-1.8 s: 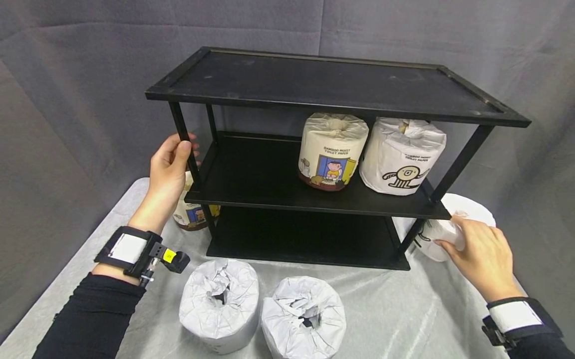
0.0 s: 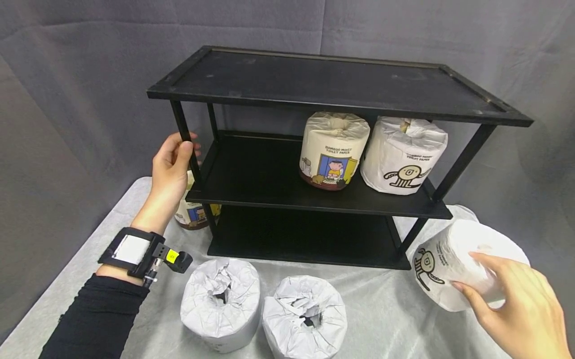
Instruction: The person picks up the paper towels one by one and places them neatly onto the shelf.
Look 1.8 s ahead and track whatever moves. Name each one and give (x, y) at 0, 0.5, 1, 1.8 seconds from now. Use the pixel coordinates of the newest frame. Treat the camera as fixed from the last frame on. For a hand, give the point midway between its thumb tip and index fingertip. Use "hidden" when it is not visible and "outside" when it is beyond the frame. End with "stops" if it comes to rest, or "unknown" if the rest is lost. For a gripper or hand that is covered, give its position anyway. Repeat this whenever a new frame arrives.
white wrapped paper roll with striped cartoon figure: (467, 265) (450, 263) (427, 253) (381, 229)
right hand: (454, 263) (447, 267) (424, 263) (384, 241)

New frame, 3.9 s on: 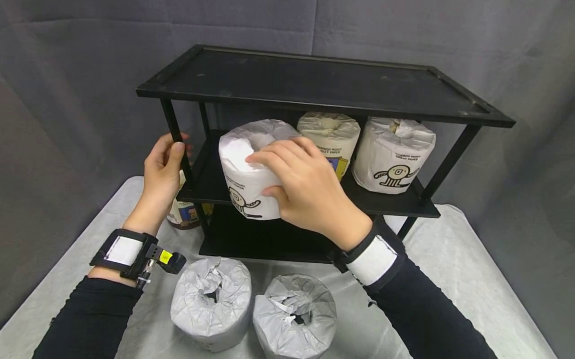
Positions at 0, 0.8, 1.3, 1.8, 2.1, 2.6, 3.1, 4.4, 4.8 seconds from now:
white wrapped paper roll with striped cartoon figure: (261, 170) (253, 163) (250, 155) (249, 148) (248, 145) stops
right hand: (262, 173) (258, 156) (254, 150) (253, 145) (253, 140) (249, 146) (258, 148) (350, 172) (377, 175)

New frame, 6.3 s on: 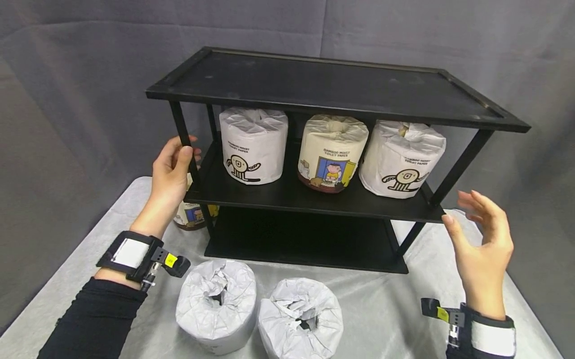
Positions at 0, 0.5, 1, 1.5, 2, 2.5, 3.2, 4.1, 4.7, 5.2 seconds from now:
left hand: (202, 146) (202, 146) (202, 146) (202, 146) (202, 148) (192, 164) (209, 211) (298, 331) (316, 339) (317, 339)
right hand: (449, 203) (442, 210) (424, 212) (409, 215) (406, 219) stops

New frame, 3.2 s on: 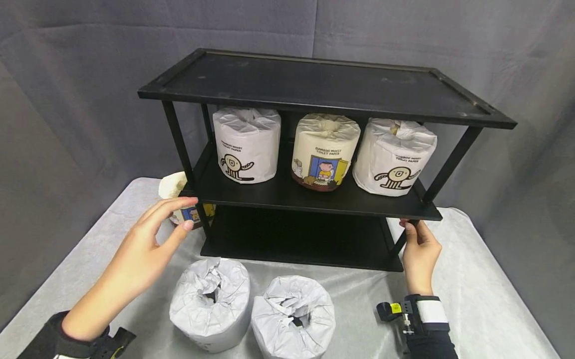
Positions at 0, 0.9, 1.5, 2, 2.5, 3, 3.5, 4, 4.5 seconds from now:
grey-white wrapped paper roll with cartoon print: (294, 319) (294, 319) (294, 319) (296, 319) (305, 317) (331, 300) (344, 280) (350, 261) (354, 250)
left hand: (203, 210) (290, 327) (308, 335) (309, 335) (318, 333) (339, 301) (348, 279) (354, 261) (360, 248)

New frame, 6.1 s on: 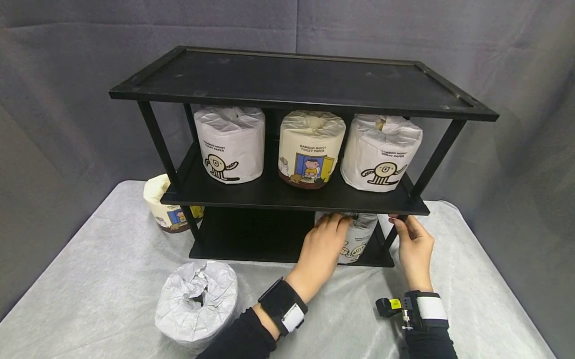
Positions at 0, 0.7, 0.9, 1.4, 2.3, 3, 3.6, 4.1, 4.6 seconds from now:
left hand: (342, 225) (347, 220) (349, 217) (347, 214) (352, 224) (363, 247) (343, 271) (326, 280) (307, 299)

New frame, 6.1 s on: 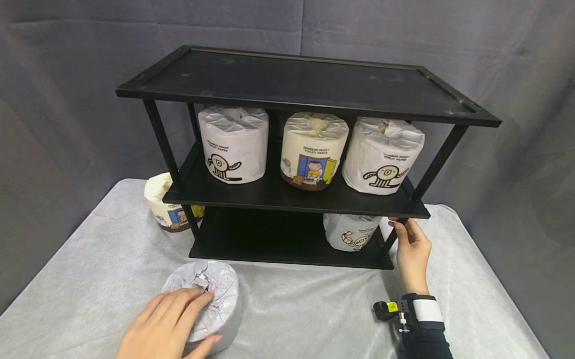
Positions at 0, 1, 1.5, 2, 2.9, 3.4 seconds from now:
plain grey-white wrapped paper roll: (200, 306) (203, 304) (206, 301) (221, 293) (246, 283) (257, 276)
left hand: (222, 309) (219, 312) (222, 306) (231, 298) (251, 291) (260, 285)

